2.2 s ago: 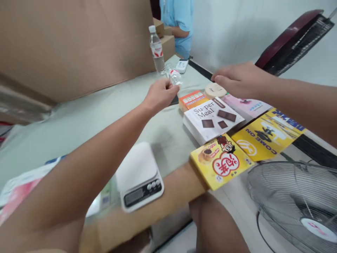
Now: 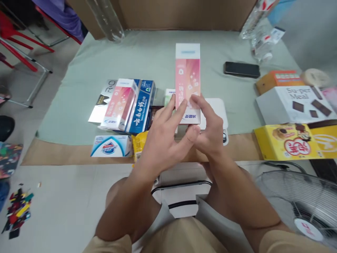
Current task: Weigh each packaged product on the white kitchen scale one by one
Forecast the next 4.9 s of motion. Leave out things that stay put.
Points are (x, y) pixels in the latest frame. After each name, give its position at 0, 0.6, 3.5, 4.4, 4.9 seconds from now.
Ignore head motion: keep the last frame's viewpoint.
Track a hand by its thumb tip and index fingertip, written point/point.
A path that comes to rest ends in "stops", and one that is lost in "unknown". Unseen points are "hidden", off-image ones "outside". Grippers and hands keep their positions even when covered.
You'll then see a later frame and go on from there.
pink toothpaste box: (188, 83) (219, 107) (251, 102) stops
pink toothpaste box: (119, 104) (119, 104) (119, 104) (121, 104) (135, 101)
left hand: (196, 124)/(188, 100) (229, 125)/(219, 114) unknown
right hand: (185, 125)/(186, 98) (228, 135)/(224, 113) (267, 107)/(260, 100) (125, 144)/(118, 127) (136, 139)/(125, 123)

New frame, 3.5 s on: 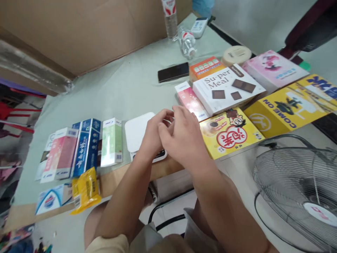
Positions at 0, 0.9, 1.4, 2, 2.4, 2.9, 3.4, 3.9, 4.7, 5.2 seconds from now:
pink toothpaste box: (60, 154) (62, 158) (67, 153) (123, 135) (135, 130) (135, 121) (171, 109) (175, 108) (181, 109) (181, 109)
right hand: (162, 124)/(164, 115) (54, 202)/(53, 185) (58, 197)/(53, 181) (111, 168)/(114, 167) (140, 143)/(139, 137) (140, 140)/(138, 133) (210, 96)/(196, 94) (228, 94)/(211, 97) (103, 139)/(103, 147) (40, 196)/(48, 189)

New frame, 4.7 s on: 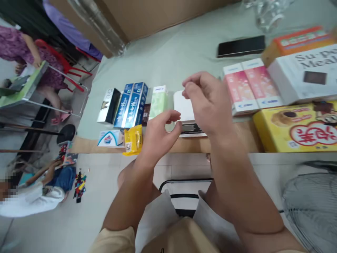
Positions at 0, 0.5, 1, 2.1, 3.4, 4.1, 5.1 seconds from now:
silver R&O box: (108, 105) (108, 105) (103, 104) (192, 96) (219, 93) stops
yellow snack packet: (133, 140) (133, 140) (133, 140) (133, 140) (133, 140) (133, 140) (155, 129)
left hand: (178, 122)/(182, 119) (102, 121)/(95, 120) (104, 121)/(93, 123) (192, 121)/(183, 103) (191, 127)/(189, 110) (155, 146)/(158, 142) (147, 174)/(143, 178)
right hand: (189, 83)/(183, 93) (109, 127)/(111, 125) (104, 125)/(108, 119) (194, 101)/(196, 93) (209, 108)/(205, 107) (160, 135)/(158, 128) (152, 145)/(144, 139)

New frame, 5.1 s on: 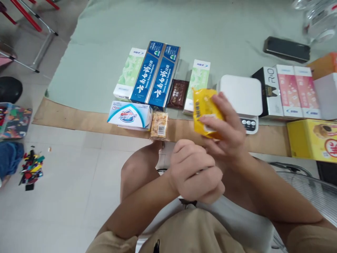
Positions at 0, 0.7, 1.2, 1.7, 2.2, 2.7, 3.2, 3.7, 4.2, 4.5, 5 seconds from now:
yellow snack packet: (207, 112) (242, 101) (242, 101) (242, 101) (218, 89) (254, 93) (251, 95) stops
clear-wrapped pastry: (159, 125) (159, 125) (159, 125) (159, 125) (159, 125) (159, 125) (159, 125) (188, 113) (222, 99) (225, 97) (256, 94)
white kitchen scale: (240, 102) (239, 102) (229, 98) (218, 95) stops
left hand: (211, 169)/(210, 174) (224, 125)/(222, 109) (220, 125)/(218, 112) (210, 126)/(209, 115) (229, 118)/(233, 98) (240, 122)/(249, 106) (210, 137)/(222, 130) (188, 153)/(195, 149) (227, 114)/(228, 99) (236, 118)/(233, 102) (245, 117)/(245, 102)
right hand: (201, 132)/(195, 122) (258, 121)/(257, 116) (244, 125)/(243, 124) (234, 120)/(234, 121) (218, 107)/(211, 94) (256, 108)/(245, 100) (192, 124)/(183, 115) unknown

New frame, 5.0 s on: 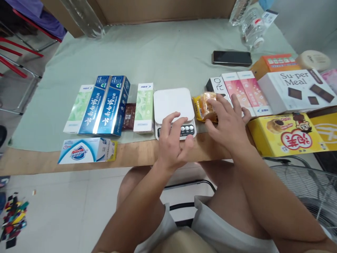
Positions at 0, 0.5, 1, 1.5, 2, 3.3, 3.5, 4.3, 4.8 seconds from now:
dark brown snack packet: (129, 117) (129, 117) (132, 135) (129, 142) (174, 110) (183, 112) (185, 111) stops
light green toothpaste box: (144, 108) (144, 108) (144, 108) (144, 108) (144, 108) (144, 108) (144, 108) (132, 123) (153, 105)
left hand: (189, 135)/(188, 120) (142, 133)/(135, 117) (145, 148)/(137, 135) (139, 160)/(129, 145) (182, 127)/(176, 113) (186, 138)/(183, 121) (180, 138)/(179, 122) (140, 143)/(138, 131) (165, 148)/(152, 141)
right hand: (208, 120)/(205, 102) (168, 132)/(159, 116) (151, 141)/(141, 131) (159, 140)/(150, 129) (187, 135)/(185, 122) (176, 137)/(176, 115) (176, 135)/(178, 115) (149, 147)/(141, 137) (158, 150)/(164, 122)

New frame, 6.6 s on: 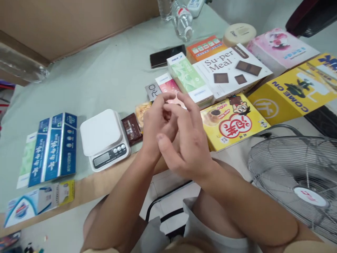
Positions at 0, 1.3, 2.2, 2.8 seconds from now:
blue and white soap box: (29, 206) (25, 219) (180, 140) (182, 135)
right hand: (160, 135)/(161, 108) (47, 218)/(32, 218) (184, 153)/(172, 148) (181, 168)/(178, 169)

